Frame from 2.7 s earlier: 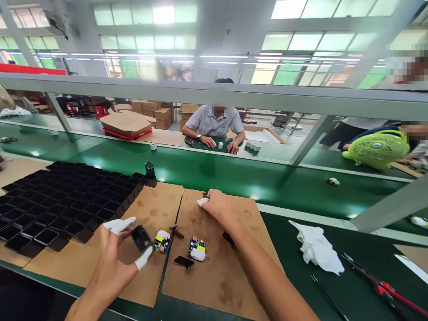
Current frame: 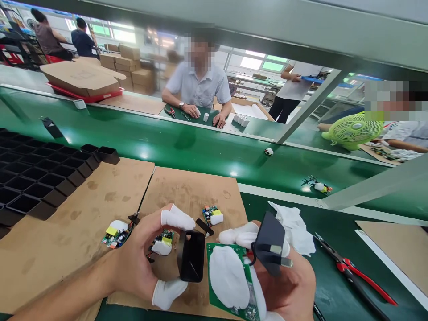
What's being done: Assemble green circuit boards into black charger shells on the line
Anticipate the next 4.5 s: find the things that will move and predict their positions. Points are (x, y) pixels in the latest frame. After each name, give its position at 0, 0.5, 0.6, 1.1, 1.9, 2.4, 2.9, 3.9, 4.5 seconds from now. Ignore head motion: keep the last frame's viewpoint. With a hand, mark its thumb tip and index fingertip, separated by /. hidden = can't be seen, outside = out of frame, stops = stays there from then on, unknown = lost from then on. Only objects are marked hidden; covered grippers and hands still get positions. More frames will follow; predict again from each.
black charger shell: (191, 256) (186, 257) (185, 257) (184, 255) (185, 254) (179, 247) (180, 246) (186, 251) (183, 249)
green circuit board with black plug cap: (231, 279) (207, 274) (204, 272) (201, 267) (204, 264) (196, 253) (196, 256) (206, 264) (200, 259)
right hand: outside/(232, 240) outside/(213, 268) outside/(210, 271) (193, 315)/(208, 239) (201, 297)/(217, 237) (194, 281)/(202, 232) (187, 298)/(189, 253) (211, 306)/(208, 232) (196, 292)/(206, 235)

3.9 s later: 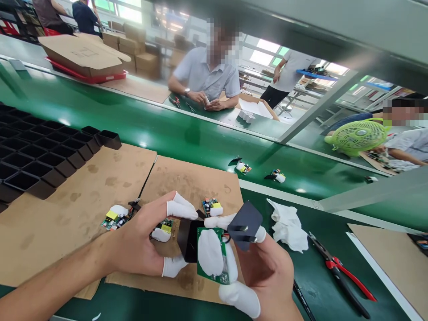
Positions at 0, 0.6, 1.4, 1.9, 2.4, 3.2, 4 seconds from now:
green circuit board with black plug cap: (213, 254) (203, 249) (201, 248) (199, 248) (196, 244) (197, 249) (193, 242)
left hand: (185, 250)/(197, 223) (183, 252)/(198, 222) (184, 255)/(197, 224) (189, 258)/(202, 224) (187, 259)/(198, 224) (185, 258)/(200, 225) (185, 251)/(196, 224)
right hand: (216, 294)/(215, 223) (198, 279)/(212, 226) (190, 282)/(201, 235) (188, 280)/(202, 225) (184, 268)/(195, 220) (206, 235)/(202, 221) (183, 260)/(191, 227)

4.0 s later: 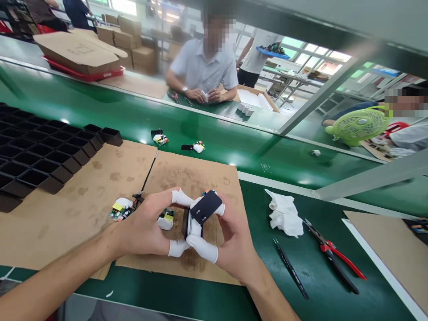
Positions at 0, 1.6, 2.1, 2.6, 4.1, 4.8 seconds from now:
black charger shell: (190, 226) hidden hidden (236, 256) (193, 276) (196, 277)
green circuit board with black plug cap: (194, 226) hidden hidden (228, 223) (197, 280) (200, 281)

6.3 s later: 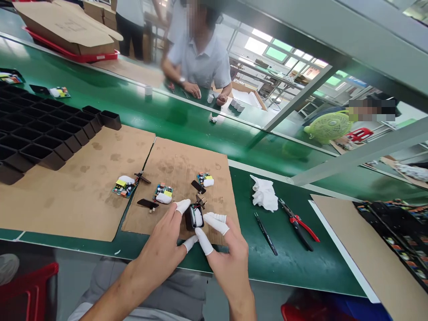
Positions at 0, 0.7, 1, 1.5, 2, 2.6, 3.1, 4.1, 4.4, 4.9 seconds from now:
black charger shell: (193, 218) (194, 220) (195, 220) (194, 224) (195, 225) (197, 227) (200, 229) (210, 222) (212, 223) (208, 224)
green circuit board with black plug cap: (196, 217) (197, 219) (198, 219) (198, 220) (198, 220) (199, 222) (205, 222) (213, 217) (216, 220) (212, 220)
left hand: (185, 234)/(190, 206) (189, 229)/(194, 213) (191, 230)/(197, 212) (183, 237)/(189, 229) (181, 240)/(187, 229) (186, 243)/(191, 235) (194, 241)/(192, 226) (181, 232)/(176, 219) stops
right hand: (201, 230)/(202, 217) (208, 220)/(208, 205) (204, 215)/(201, 190) (199, 228)/(198, 218) (202, 234)/(193, 224) (207, 241)/(198, 229) (209, 234)/(213, 224) (215, 229)/(210, 217) (215, 234)/(212, 219) (210, 235)/(216, 229)

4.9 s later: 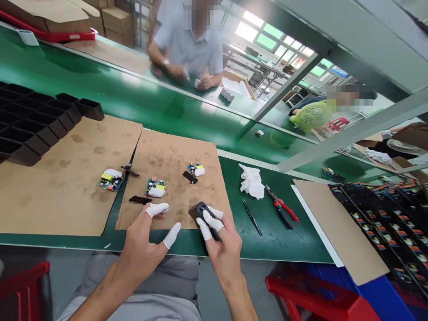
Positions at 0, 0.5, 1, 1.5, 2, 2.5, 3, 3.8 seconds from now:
black charger shell: (199, 213) (229, 219) (223, 223) (197, 230) (192, 223) (177, 222) (171, 222) (161, 226)
black tweezers: (252, 217) (252, 217) (252, 217) (252, 217) (255, 223) (224, 252) (215, 250) (191, 241)
left hand: (172, 223)/(166, 211) (171, 225)/(165, 213) (179, 231)/(174, 215) (201, 236)/(194, 218) (201, 235)/(184, 210) (186, 230)/(166, 209) (182, 229)/(158, 208) (170, 233)/(152, 219)
right hand: (201, 223)/(206, 218) (226, 216)/(223, 209) (222, 219)/(217, 213) (212, 224)/(204, 235) (251, 219)/(247, 217) (214, 243)/(206, 233) (206, 239)/(196, 234) (180, 234)/(165, 226)

